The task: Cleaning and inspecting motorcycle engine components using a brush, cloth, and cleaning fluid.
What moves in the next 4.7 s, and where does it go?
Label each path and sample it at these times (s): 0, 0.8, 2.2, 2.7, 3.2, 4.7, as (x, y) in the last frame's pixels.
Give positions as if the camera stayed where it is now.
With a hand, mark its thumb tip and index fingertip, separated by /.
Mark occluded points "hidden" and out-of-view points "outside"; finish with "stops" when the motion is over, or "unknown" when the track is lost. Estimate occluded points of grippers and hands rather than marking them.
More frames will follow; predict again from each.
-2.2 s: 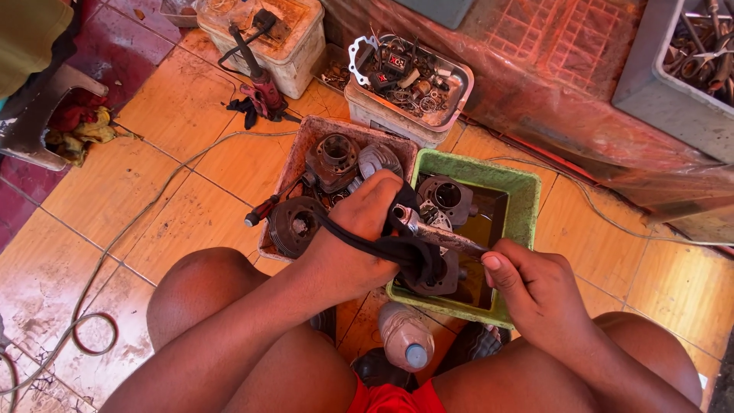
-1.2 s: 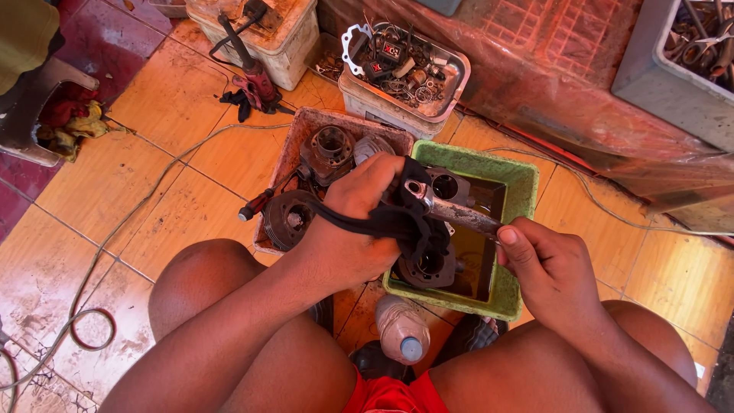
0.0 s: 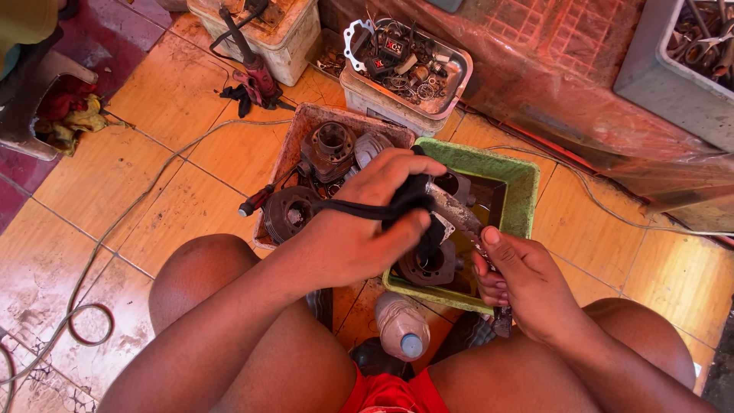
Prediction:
black cloth: (411, 204) (406, 221) (402, 221) (406, 217) (414, 216) (395, 192)
metal kick-start lever: (477, 235) (480, 234) (482, 234) (489, 228) (487, 233) (574, 177)
left hand: (421, 215)/(443, 172) (419, 197)/(418, 162) (418, 184)/(435, 162) (404, 202)/(437, 147) (424, 199)/(430, 157) (398, 188)/(412, 165)
right hand: (487, 233)/(483, 272) (496, 236)/(485, 277) (498, 235)/(485, 276) (507, 229)/(492, 272) (500, 234)/(490, 277) (602, 196)/(548, 240)

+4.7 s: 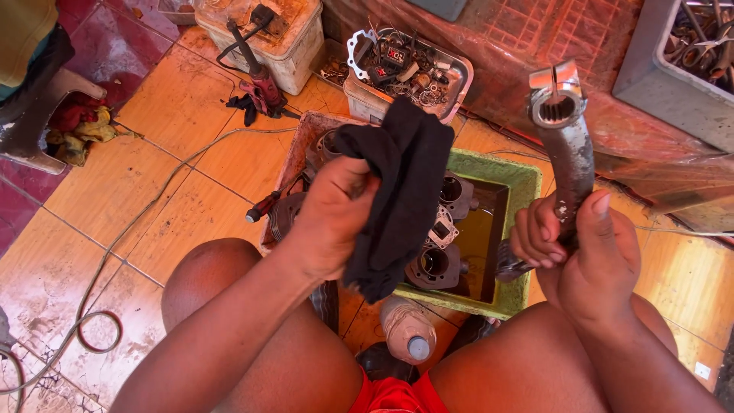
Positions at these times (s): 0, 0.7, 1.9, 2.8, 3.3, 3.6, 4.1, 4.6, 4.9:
black cloth: (398, 195) (448, 192) (443, 248) (413, 256) (396, 215) (404, 194) (412, 222) (410, 239) (386, 231)
metal kick-start lever: (570, 178) (445, 197) (439, 259) (433, 266) (459, 241) (478, 229) (472, 251) (453, 264) (455, 261)
left hand: (401, 191)/(413, 169) (466, 184)/(478, 180) (427, 279)/(423, 284) (393, 285)/(388, 282) (390, 198)/(372, 210) (400, 171)/(372, 191) (396, 200)/(369, 221) (393, 220)/(361, 248) (371, 218)/(336, 248)
right hand: (597, 196)/(548, 240) (468, 203)/(480, 246) (482, 307)/(478, 297) (482, 301)/(480, 300) (594, 306)/(560, 293) (609, 298)/(595, 275) (586, 226)/(579, 280) (570, 180)/(572, 258) (570, 168)/(557, 224)

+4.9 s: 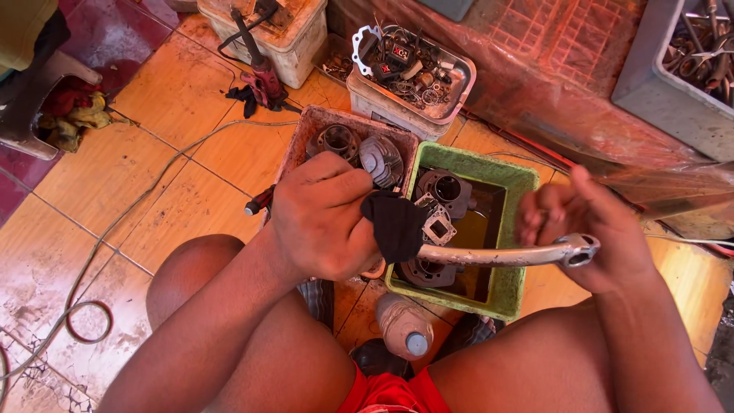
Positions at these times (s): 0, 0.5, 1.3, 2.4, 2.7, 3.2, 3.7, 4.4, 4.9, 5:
black cloth: (396, 224) (441, 210) (416, 198) (397, 191) (482, 196) (441, 203) (474, 243) (423, 246) (436, 236) (427, 218)
metal kick-start lever: (464, 256) (457, 255) (462, 212) (515, 192) (444, 218) (458, 202) (450, 239) (535, 244) (520, 236) (540, 242)
left hand: (382, 210)/(345, 240) (425, 203)/(406, 229) (415, 176)/(405, 192) (394, 199)/(412, 189) (427, 203)/(417, 229) (457, 212)/(474, 196) (472, 261)/(457, 260) (420, 256)/(398, 261) (437, 247)/(423, 252) (420, 233)/(406, 248)
right hand: (575, 168)/(560, 223) (476, 265)/(483, 248) (463, 267)/(487, 283) (509, 247)/(491, 263) (429, 249)/(413, 281) (491, 204)/(491, 151) (479, 190)/(507, 203) (648, 157)/(654, 157) (571, 177)/(542, 198) (578, 175)/(558, 197)

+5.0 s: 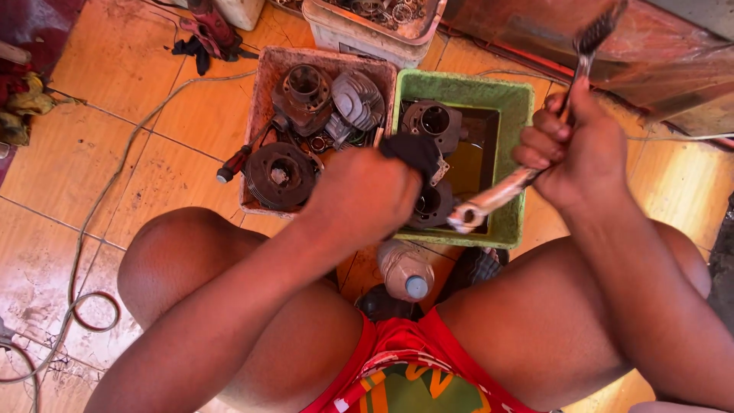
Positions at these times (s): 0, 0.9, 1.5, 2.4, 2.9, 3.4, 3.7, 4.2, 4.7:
black cloth: (411, 155) (343, 106) (358, 97) (370, 104) (379, 108) (383, 112) (384, 114) stops
metal kick-start lever: (539, 163) (476, 168) (461, 179) (455, 174) stops
left hand: (404, 173)/(392, 191) (341, 114)/(321, 151) (355, 105)/(335, 141) (370, 124)/(352, 150) (379, 122)/(356, 148) (383, 132)/(359, 154) (385, 137)/(363, 158) stops
right hand: (579, 77)/(557, 107) (481, 135)/(467, 141) (468, 147)/(454, 155) (462, 139)/(451, 155) (458, 137)/(448, 157) (454, 144)/(450, 160) (456, 145)/(445, 163) (465, 148)/(461, 162) (456, 149)/(452, 164)

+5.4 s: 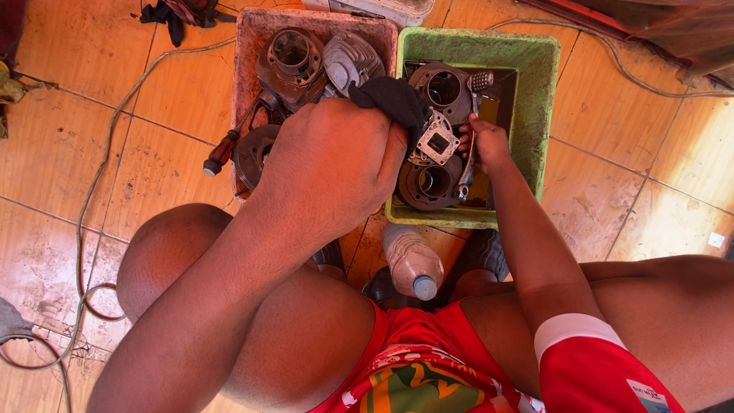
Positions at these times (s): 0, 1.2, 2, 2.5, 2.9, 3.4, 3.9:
black cloth: (392, 101) (404, 101) (396, 98) (389, 101) (382, 103) (373, 111) (371, 117)
metal kick-start lever: (473, 140) (459, 110) (444, 115) (419, 70) (410, 72) stops
left hand: (391, 130)/(366, 155) (398, 134)/(377, 151) (390, 131)/(367, 146) (389, 126)/(360, 147) (388, 128)/(356, 150) (379, 136)/(355, 152) (369, 146)/(348, 164)
right hand: (470, 115)/(461, 130) (469, 87)/(469, 106) (451, 87)/(449, 104) (435, 110)/(445, 112) (424, 112)/(421, 118) (426, 107)/(430, 115) (426, 110)/(436, 108)

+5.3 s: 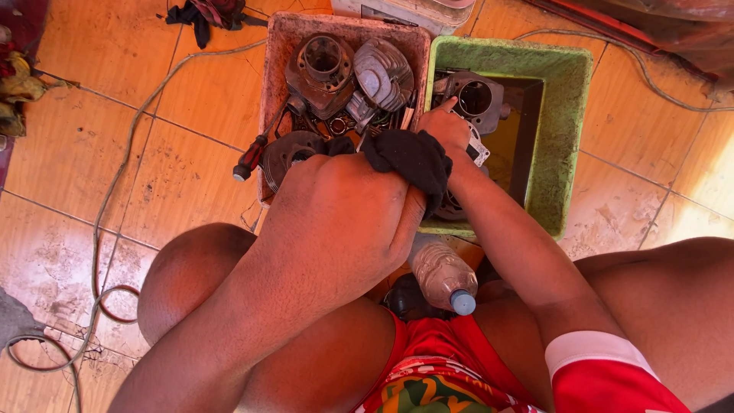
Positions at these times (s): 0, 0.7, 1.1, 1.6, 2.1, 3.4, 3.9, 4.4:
black cloth: (411, 158) (420, 156) (442, 148) (345, 130) (501, 95) (312, 138) (301, 136) (301, 136)
metal kick-start lever: (438, 109) (439, 107) (436, 130) (446, 176) stops
left hand: (417, 189)/(386, 202) (413, 175)/(381, 200) (424, 167)/(393, 191) (278, 114)/(279, 90) (511, 168)/(511, 38) (274, 156)/(267, 150) (353, 174)/(345, 166) (373, 171)/(357, 141)
right hand: (430, 124)/(457, 97) (423, 173)/(423, 150) (423, 176)/(433, 134) (436, 114)/(414, 107) (532, 45)/(416, 34) (405, 87)/(393, 80) (490, 393)/(524, 331) unknown

